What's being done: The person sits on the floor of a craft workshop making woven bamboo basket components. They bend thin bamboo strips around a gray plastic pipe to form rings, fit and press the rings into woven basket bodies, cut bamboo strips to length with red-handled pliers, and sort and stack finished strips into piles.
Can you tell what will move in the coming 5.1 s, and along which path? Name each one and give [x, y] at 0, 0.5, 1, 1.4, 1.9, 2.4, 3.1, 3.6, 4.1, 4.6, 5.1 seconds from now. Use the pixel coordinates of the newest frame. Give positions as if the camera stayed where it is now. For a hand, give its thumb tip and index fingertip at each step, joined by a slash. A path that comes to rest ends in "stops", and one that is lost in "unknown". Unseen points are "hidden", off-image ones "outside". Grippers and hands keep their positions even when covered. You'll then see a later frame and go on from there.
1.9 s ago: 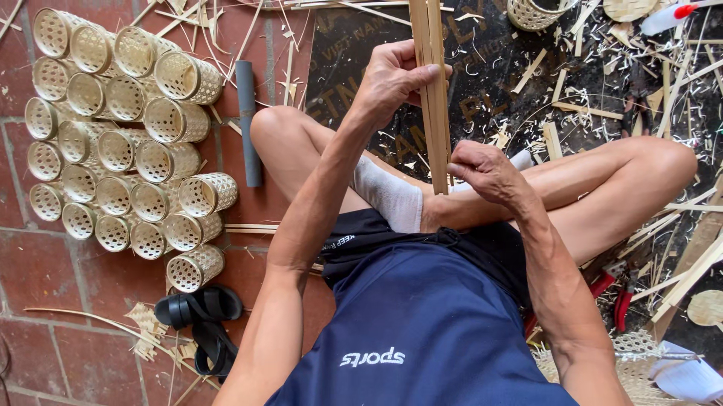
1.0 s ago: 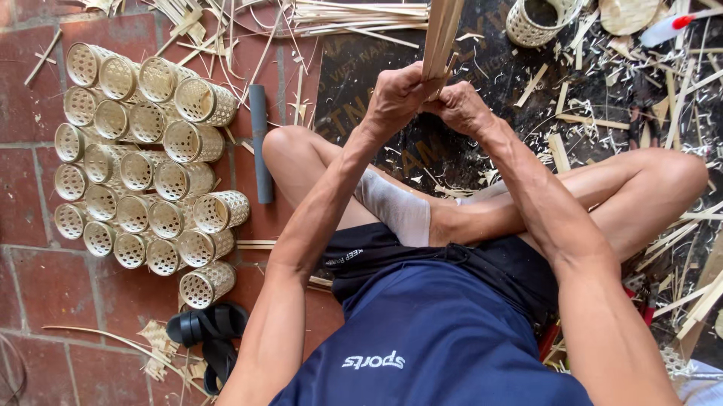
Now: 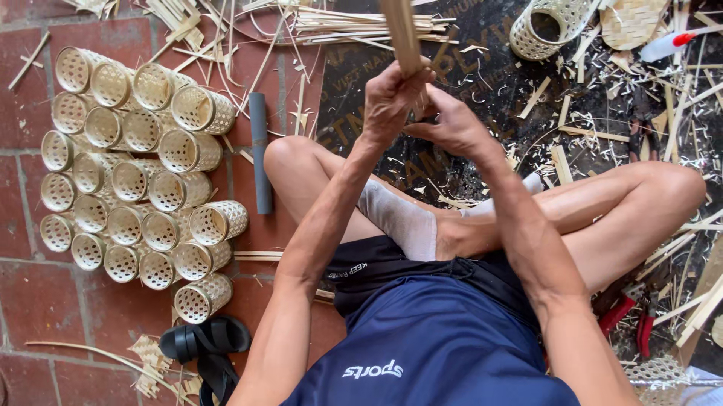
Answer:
bundle of long bamboo strips: [407, 45] [402, 84] [413, 78] [411, 83] [425, 82] [440, 67] [457, 37] [473, 56] [347, 91] [387, 73] [432, 116]
left hand: [426, 73]/[428, 57] [402, 70]/[411, 52] [418, 57]/[425, 46] [399, 45]/[413, 30] [438, 52]/[445, 40] [448, 75]/[457, 62] [451, 89]/[464, 74] [452, 100]/[465, 93] [343, 59]/[351, 55] [369, 89]/[367, 97] [401, 128]/[394, 133]
right hand: [414, 121]/[418, 103] [410, 123]/[404, 129] [410, 134]/[403, 144] [414, 138]/[403, 149] [431, 141]/[414, 145] [428, 115]/[422, 111] [415, 125]/[413, 121] [402, 127]/[406, 121] [354, 141]/[360, 103] [591, 356]/[598, 355] [585, 288]/[627, 286]

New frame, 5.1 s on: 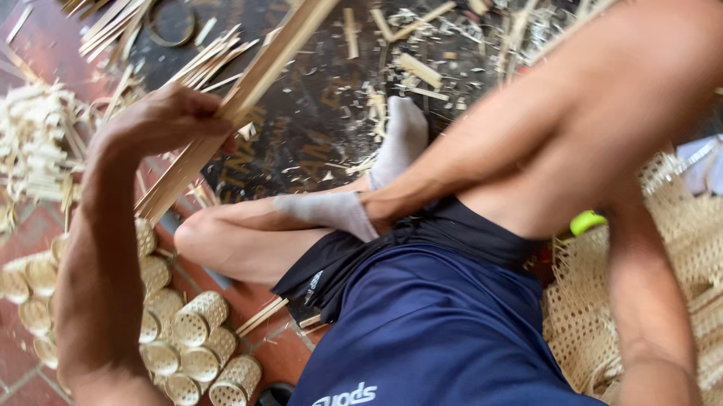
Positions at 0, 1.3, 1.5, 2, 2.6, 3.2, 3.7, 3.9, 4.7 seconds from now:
bundle of long bamboo strips: [243, 99] [190, 116] [245, 68] [346, 87] [335, 122] [337, 113] [369, 31] [369, 31] [398, 3]
red-handled pliers: hidden [395, 137] [393, 125] [373, 108] [377, 120] [382, 115] [381, 142] stops
bunch of short bamboo pieces: hidden hidden hidden hidden hidden hidden [262, 144] [252, 133] [246, 133]
left hand: [226, 129]/[230, 137] [198, 134]/[206, 138] [253, 92]/[256, 95] [317, 125]/[320, 128] [329, 126]/[334, 129] [326, 121]/[331, 128] [310, 119]/[318, 126] [271, 108]/[278, 106] [366, 59]/[369, 61]
right hand: [520, 135]/[552, 105] [400, 160]/[397, 142] [398, 152]/[390, 122] [381, 139]/[381, 126] [382, 144]/[388, 133] [390, 137]/[402, 129] [300, 91]/[300, 91] [287, 88]/[289, 92] outside

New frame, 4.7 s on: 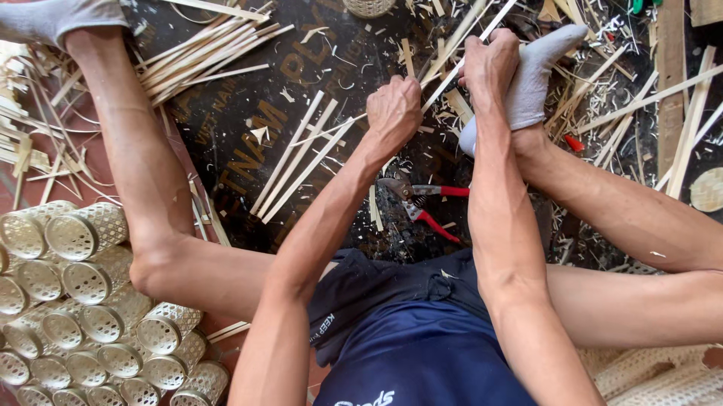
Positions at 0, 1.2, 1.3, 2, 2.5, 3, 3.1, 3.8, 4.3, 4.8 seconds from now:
bundle of long bamboo strips: [465, 47] [398, 2] outside [390, 12] [395, 15] [361, 115] [359, 113] [429, 110] [409, 123] [496, 50]
red-handled pliers: [420, 203] [420, 203] [420, 203] [420, 203] [420, 203] [420, 203] [433, 203] [427, 158] [427, 157] [434, 159]
left hand: [410, 89]/[413, 91] [369, 53]/[369, 26] [373, 56]/[373, 31] [381, 70]/[375, 51] [388, 58]/[389, 42] [383, 85]/[385, 92] [374, 97]/[375, 102] [371, 140]/[371, 141] [373, 142]/[371, 148] [360, 147]/[350, 162]
right hand: [474, 32]/[476, 31] [371, 92]/[362, 87] [375, 83]/[375, 84] [362, 90]/[362, 95] [360, 108]/[356, 107] [407, 230]/[411, 172] [423, 231]/[427, 172] [420, 184]/[429, 160] [419, 167]/[428, 155] [427, 178]/[444, 148]

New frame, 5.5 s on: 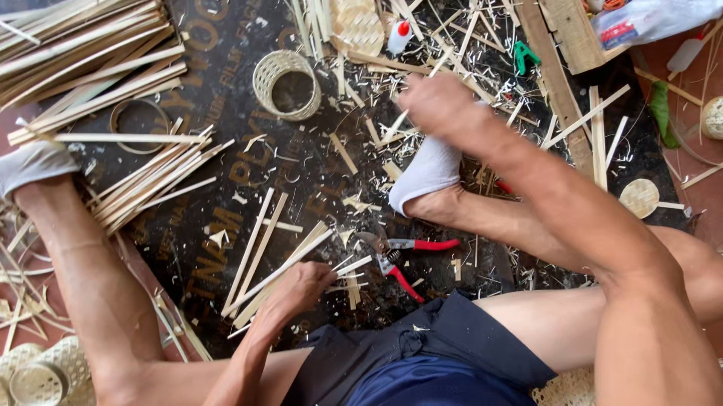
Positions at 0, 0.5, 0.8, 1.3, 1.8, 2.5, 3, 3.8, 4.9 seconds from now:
bundle of long bamboo strips: hidden hidden hidden outside outside [454, 147] [443, 170] [497, 152] [329, 146]
bunch of short bamboo pieces: [282, 276] [262, 260] stops
left hand: [334, 274]/[328, 279] [341, 280]/[334, 288] [291, 252]/[288, 257] [305, 273]/[305, 266] [297, 259]/[301, 254] [426, 180]/[436, 183] [426, 180]/[433, 189] [390, 186]/[401, 184] [284, 114]/[293, 129]
right hand: [423, 106]/[419, 102] outside outside [467, 110]/[468, 95] [480, 108]/[473, 89] [478, 136]/[483, 126] [460, 136]/[457, 135] [500, 109]/[505, 105] [293, 129]/[297, 131]

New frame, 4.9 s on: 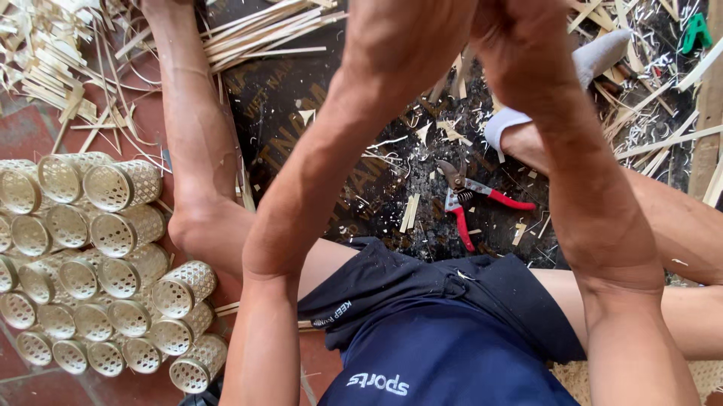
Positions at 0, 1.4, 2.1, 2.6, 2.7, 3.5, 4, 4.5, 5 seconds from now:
red-handled pliers: [467, 197] [467, 197] [467, 197] [466, 197] [473, 196] [469, 166] [462, 169] [455, 174] [436, 161]
bundle of long bamboo strips: [463, 62] outside outside [407, 86] [418, 101] [421, 140] [421, 140] [423, 124] [423, 119]
left hand: outside/[463, 13] [457, 78]/[468, 59] [467, 54]/[475, 47] [411, 98]/[409, 102] [400, 119]/[398, 123] [417, 150]/[428, 145] [409, 151]/[419, 148] [404, 128]/[416, 102] [404, 122]/[411, 100]
right hand: [461, 15]/[461, 21] [409, 90]/[412, 85] [404, 112]/[409, 96] [458, 227]/[483, 178] [467, 218]/[482, 185] [461, 196]/[465, 149] [448, 196]/[457, 152] [434, 188]/[440, 179] [423, 179]/[436, 175]

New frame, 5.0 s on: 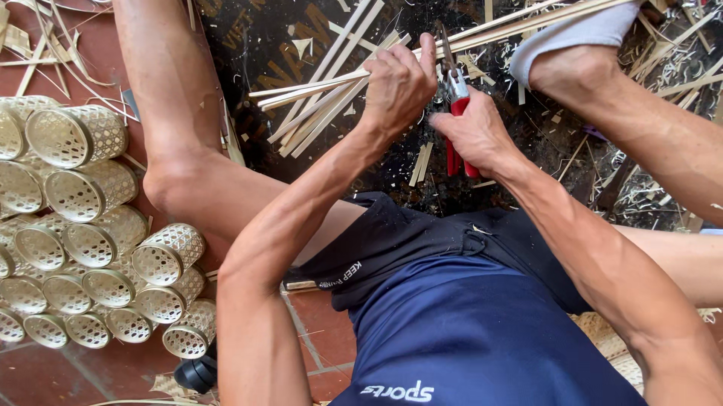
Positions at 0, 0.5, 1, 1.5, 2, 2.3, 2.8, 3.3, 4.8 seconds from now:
red-handled pliers: [456, 99] [451, 102] [447, 178] [445, 157] stops
bundle of long bamboo strips: [435, 51] [403, 65] [544, 21] [544, 21] [544, 21] outside outside hidden outside
bunch of short bamboo pieces: hidden hidden [333, 59] [336, 99] hidden hidden hidden hidden hidden
left hand: [413, 55]/[423, 27] [417, 57]/[427, 30] [371, 19]/[368, 20] [377, 55]/[367, 59] outside outside outside outside outside
right hand: [438, 121]/[451, 117] [438, 118]/[447, 115] [438, 147]/[460, 115] [387, 24]/[381, 24] outside outside outside unknown

